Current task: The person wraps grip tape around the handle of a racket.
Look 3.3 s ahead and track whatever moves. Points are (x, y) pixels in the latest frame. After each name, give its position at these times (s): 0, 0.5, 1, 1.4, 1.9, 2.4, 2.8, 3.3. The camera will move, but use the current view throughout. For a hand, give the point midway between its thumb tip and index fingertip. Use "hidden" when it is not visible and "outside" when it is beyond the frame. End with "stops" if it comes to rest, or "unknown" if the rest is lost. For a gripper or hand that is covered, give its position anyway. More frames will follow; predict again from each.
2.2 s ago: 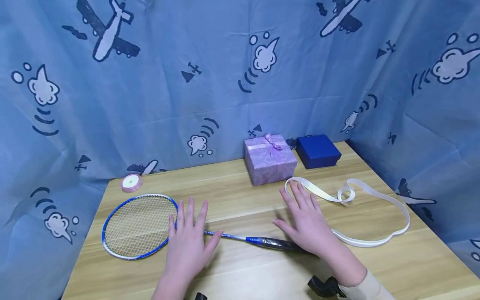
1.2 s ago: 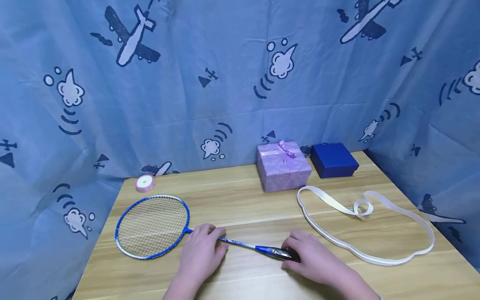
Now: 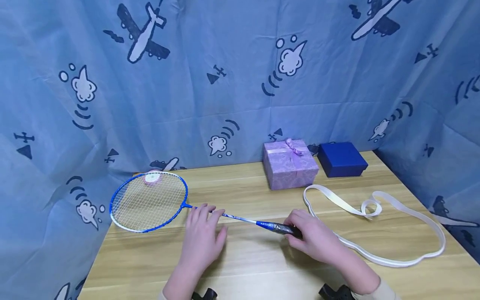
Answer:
blue and white badminton racket: (217, 213) (208, 195) (198, 165) (196, 148) (199, 140) (202, 122) (207, 116) (230, 102)
left hand: (233, 219) (230, 205) (249, 190) (250, 178) (247, 178) (245, 174) (246, 174) (257, 181)
right hand: (293, 231) (286, 213) (281, 198) (274, 195) (260, 203) (260, 215) (264, 236) (258, 234)

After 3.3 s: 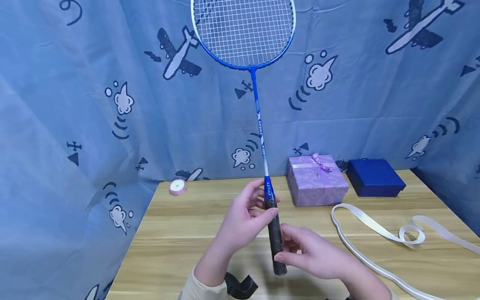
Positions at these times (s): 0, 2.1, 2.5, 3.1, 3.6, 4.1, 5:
blue and white badminton racket: (259, 116) (268, 114) (270, 115) (273, 114) (275, 116) (279, 116) (286, 117)
white grip tape strip: (401, 246) (391, 237) (388, 235) (378, 228) (354, 230) (324, 231) (324, 231)
left hand: (284, 196) (288, 203) (289, 203) (291, 204) (292, 205) (296, 206) (302, 209)
right hand: (284, 252) (438, 214) (422, 199) (386, 193) (361, 199) (328, 201) (320, 209)

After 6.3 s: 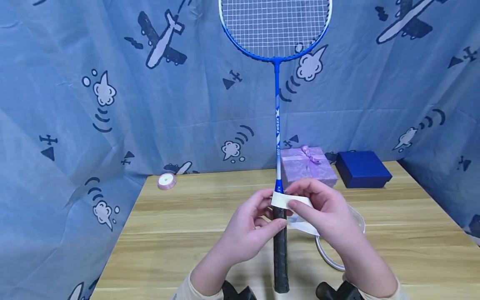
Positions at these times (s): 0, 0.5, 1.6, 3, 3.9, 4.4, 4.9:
blue and white badminton racket: (277, 112) (281, 115) (279, 116) (292, 108) (295, 115) stops
right hand: (296, 197) (296, 196) (289, 194) (295, 189) (314, 190) (310, 201) (307, 200)

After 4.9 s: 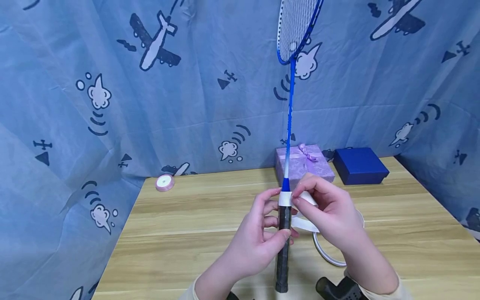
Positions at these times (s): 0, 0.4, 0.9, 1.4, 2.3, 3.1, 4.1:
blue and white badminton racket: (290, 111) (287, 108) (285, 108) (288, 108) (278, 107) (277, 106) (268, 109)
white grip tape strip: (305, 223) (303, 223) (302, 221) (304, 221) (303, 204) (309, 216) (298, 206)
right hand: (302, 198) (297, 200) (297, 190) (295, 190) (297, 198) (298, 194) (288, 197)

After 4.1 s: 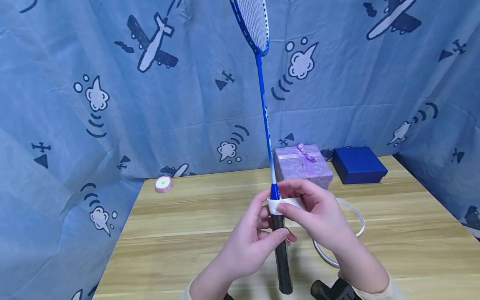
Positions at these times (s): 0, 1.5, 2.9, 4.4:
blue and white badminton racket: (265, 109) (262, 113) (284, 111) (231, 127)
left hand: (293, 209) (290, 213) (292, 212) (298, 221)
right hand: (286, 197) (288, 197) (294, 203) (290, 205)

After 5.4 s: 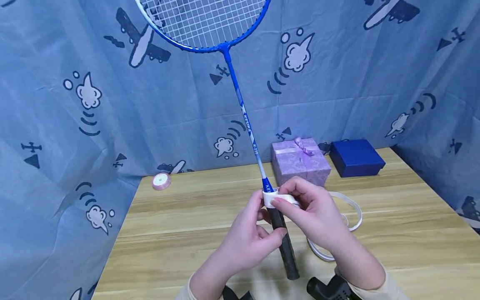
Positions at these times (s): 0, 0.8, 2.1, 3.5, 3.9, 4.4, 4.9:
blue and white badminton racket: (244, 110) (253, 108) (254, 107) (260, 108) (258, 109) stops
left hand: (290, 214) (294, 212) (288, 209) (288, 209) (289, 210) (288, 211) (280, 203)

